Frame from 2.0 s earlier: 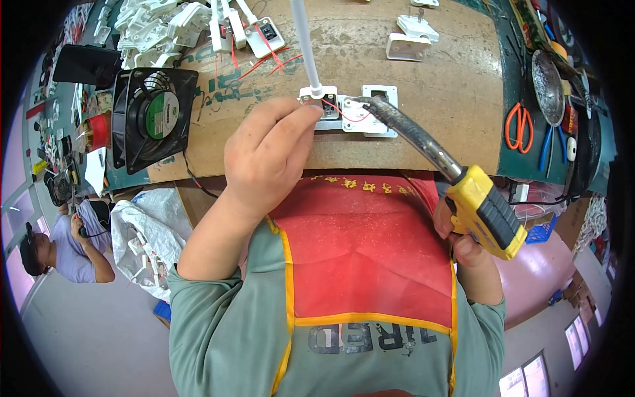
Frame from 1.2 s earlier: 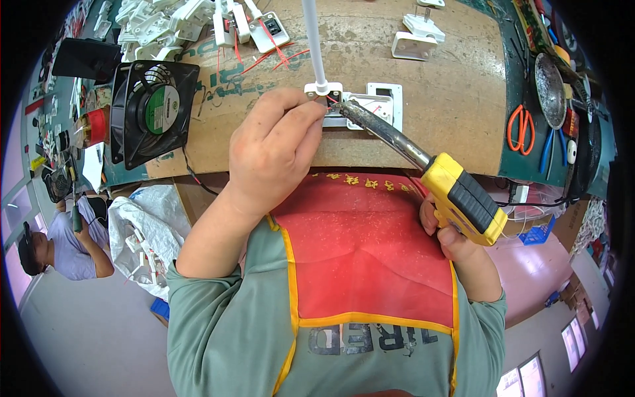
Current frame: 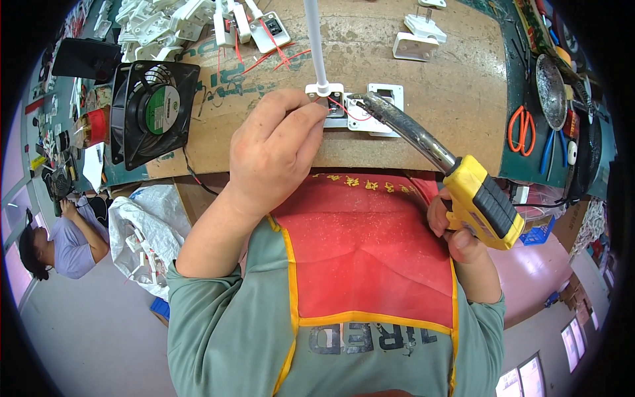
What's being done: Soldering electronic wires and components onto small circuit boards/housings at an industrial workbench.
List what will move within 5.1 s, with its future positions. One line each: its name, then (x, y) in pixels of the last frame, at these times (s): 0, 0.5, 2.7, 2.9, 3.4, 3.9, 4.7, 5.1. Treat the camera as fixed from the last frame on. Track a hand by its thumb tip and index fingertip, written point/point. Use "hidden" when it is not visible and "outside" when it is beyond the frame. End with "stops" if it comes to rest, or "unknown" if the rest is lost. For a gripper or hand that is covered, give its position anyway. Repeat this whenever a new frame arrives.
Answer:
yellow soldering gun: (476, 197) (487, 198) (460, 196) (475, 199) (563, 189) (573, 171) (569, 166) (567, 170)
left hand: (316, 120)/(322, 111) (310, 117)/(304, 104) (317, 119)/(321, 112) (318, 118)/(323, 111) (311, 120)/(315, 113) (305, 120)/(310, 113) (282, 115)/(288, 107) (279, 109)/(282, 101)
right hand: (452, 248)/(438, 186) (469, 247)/(448, 184) (438, 245)/(425, 185) (456, 247)/(437, 184) (542, 218)/(531, 165) (559, 181)/(553, 164) (550, 175)/(544, 169) (552, 176)/(547, 164)

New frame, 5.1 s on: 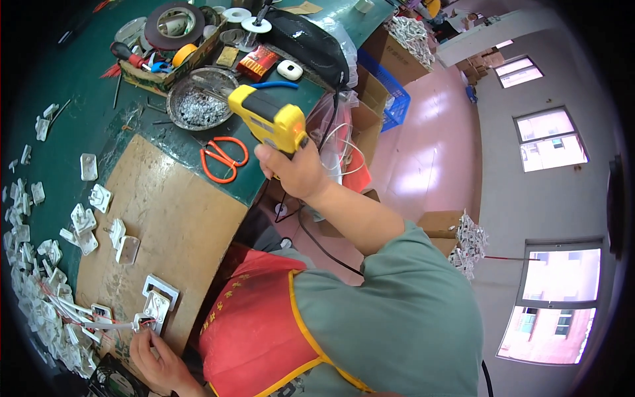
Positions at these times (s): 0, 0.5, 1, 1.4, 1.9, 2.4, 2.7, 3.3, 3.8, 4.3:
yellow soldering gun: (266, 114) (241, 127) (189, 180) (190, 186) (186, 190) stops
left hand: (148, 336)/(143, 332) (148, 334)/(143, 331) (133, 344)/(125, 341) (121, 336)/(119, 338) (121, 338)/(119, 341) (125, 340)/(121, 341) (129, 349)/(122, 347) (129, 355)/(124, 354) (141, 352)/(137, 355) (137, 351)/(134, 354)
right hand: (256, 148)/(256, 138) (237, 166)/(231, 155) (200, 211)/(195, 216) (197, 218)/(198, 221) (194, 223)/(195, 224) (193, 224)/(195, 226) (193, 224)/(196, 227) (193, 224)/(193, 224) (193, 224)/(193, 225) (195, 225)/(197, 228)

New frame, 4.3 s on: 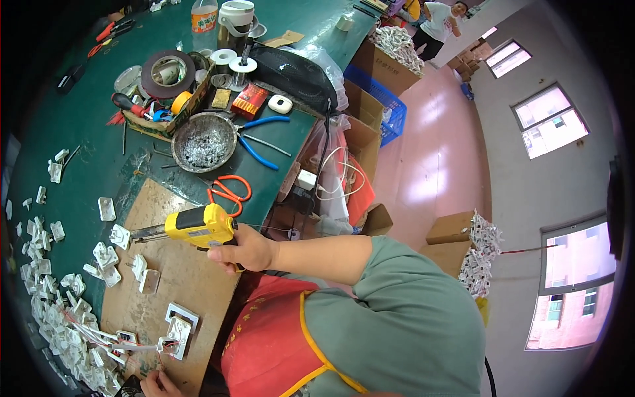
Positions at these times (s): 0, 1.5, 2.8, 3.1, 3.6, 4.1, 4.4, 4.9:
yellow soldering gun: (198, 224) (199, 229) (242, 259) (260, 283) (263, 293) (260, 292) stops
short red wire: (160, 361) (160, 363) hidden (176, 348) (179, 346) stops
left hand: (161, 371)/(158, 374) (157, 375)/(156, 376) (177, 370)/(174, 370) (179, 358)/(174, 360) (184, 348)/(179, 351) stops
right hand: (209, 256)/(213, 258) (210, 260)/(207, 255) (254, 301)/(242, 294) (281, 315)/(255, 303) (277, 326)/(279, 312) (271, 324)/(277, 311) stops

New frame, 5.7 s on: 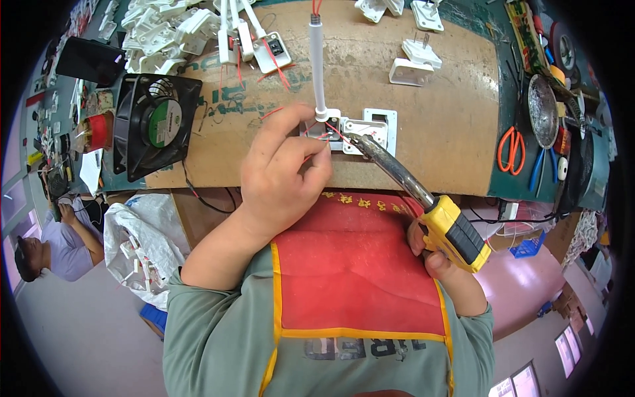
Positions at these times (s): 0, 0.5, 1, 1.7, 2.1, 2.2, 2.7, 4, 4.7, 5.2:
yellow soldering gun: (451, 228) (469, 230) (476, 231) (476, 233) (462, 246) (462, 246) (457, 245) stops
short red wire: (323, 141) (323, 138) (322, 138) (346, 153) (349, 146) (349, 145) (350, 147) (350, 148) (346, 148) (345, 148)
left hand: (318, 146)/(317, 143) (318, 146)/(316, 142) (316, 148)/(315, 143) (342, 158)/(342, 148) (357, 149)/(352, 142) (357, 147)/(350, 142) stops
right hand: (429, 263)/(421, 236) (447, 268)/(433, 215) (454, 269)/(441, 211) (456, 271)/(442, 215) (432, 269)/(434, 258) (432, 269)/(434, 258) (422, 266)/(430, 258) (418, 270)/(424, 241) (416, 272)/(424, 241) (421, 272)/(425, 239)

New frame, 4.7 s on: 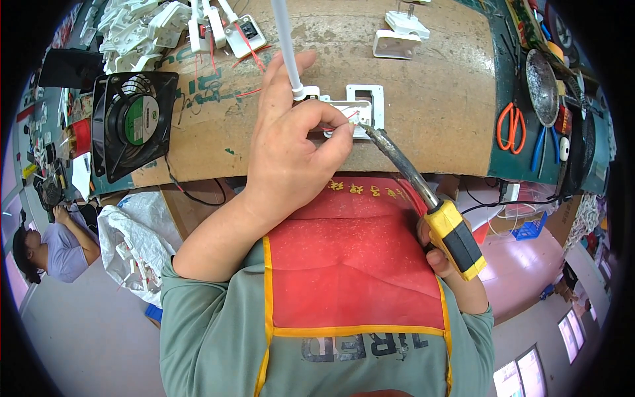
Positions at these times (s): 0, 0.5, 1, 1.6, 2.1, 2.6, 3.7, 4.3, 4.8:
yellow soldering gun: (451, 233) (453, 233) (450, 233) (517, 225) (564, 177) (546, 159) (530, 142) (534, 137) (531, 145)
white housing with stem and red wires: (304, 94) (304, 94) (304, 94) (304, 94) (304, 94) (304, 94) (274, 112) (100, 261) hidden
white plug plate: (352, 115) (352, 115) (352, 115) (352, 115) (352, 115) (352, 115) (331, 121) (100, 242) hidden
short red wire: (329, 129) (329, 129) (327, 129) (326, 129) (311, 130) (321, 128) (320, 132) hidden hidden
right hand: (414, 259)/(422, 225) (420, 258)/(422, 224) (415, 259)/(420, 224) (492, 253)/(489, 187) (544, 179)/(546, 161) (535, 183)/(515, 138) (520, 161)/(494, 133) (528, 156)/(505, 123) (521, 170)/(501, 124)

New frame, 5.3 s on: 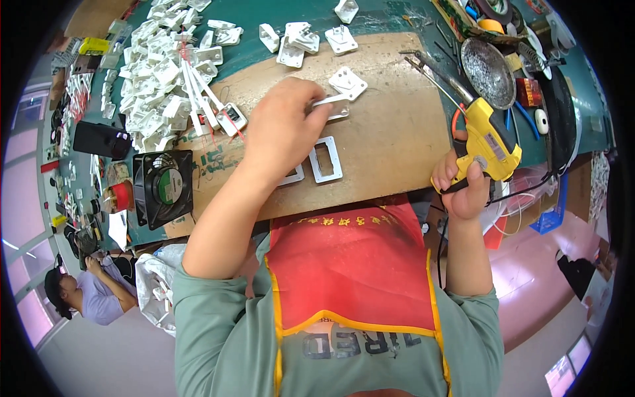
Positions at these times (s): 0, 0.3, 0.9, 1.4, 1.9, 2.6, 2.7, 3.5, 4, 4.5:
white plug plate: (330, 107) (292, 141) (297, 162) (312, 166) (317, 165) (312, 165) stops
white housing with stem and red wires: (199, 123) (199, 123) (199, 123) (199, 123) (199, 123) (199, 123) (199, 123) (208, 111) (236, 140) (283, 166)
left hand: (326, 111)/(315, 95) (282, 140)/(281, 100) (300, 158)/(293, 135) (307, 165)/(292, 155) (328, 179)/(324, 140) (272, 139)/(254, 114) (225, 115)/(207, 106) (210, 102)/(201, 97) (225, 126)/(218, 116) (278, 164)/(276, 154)

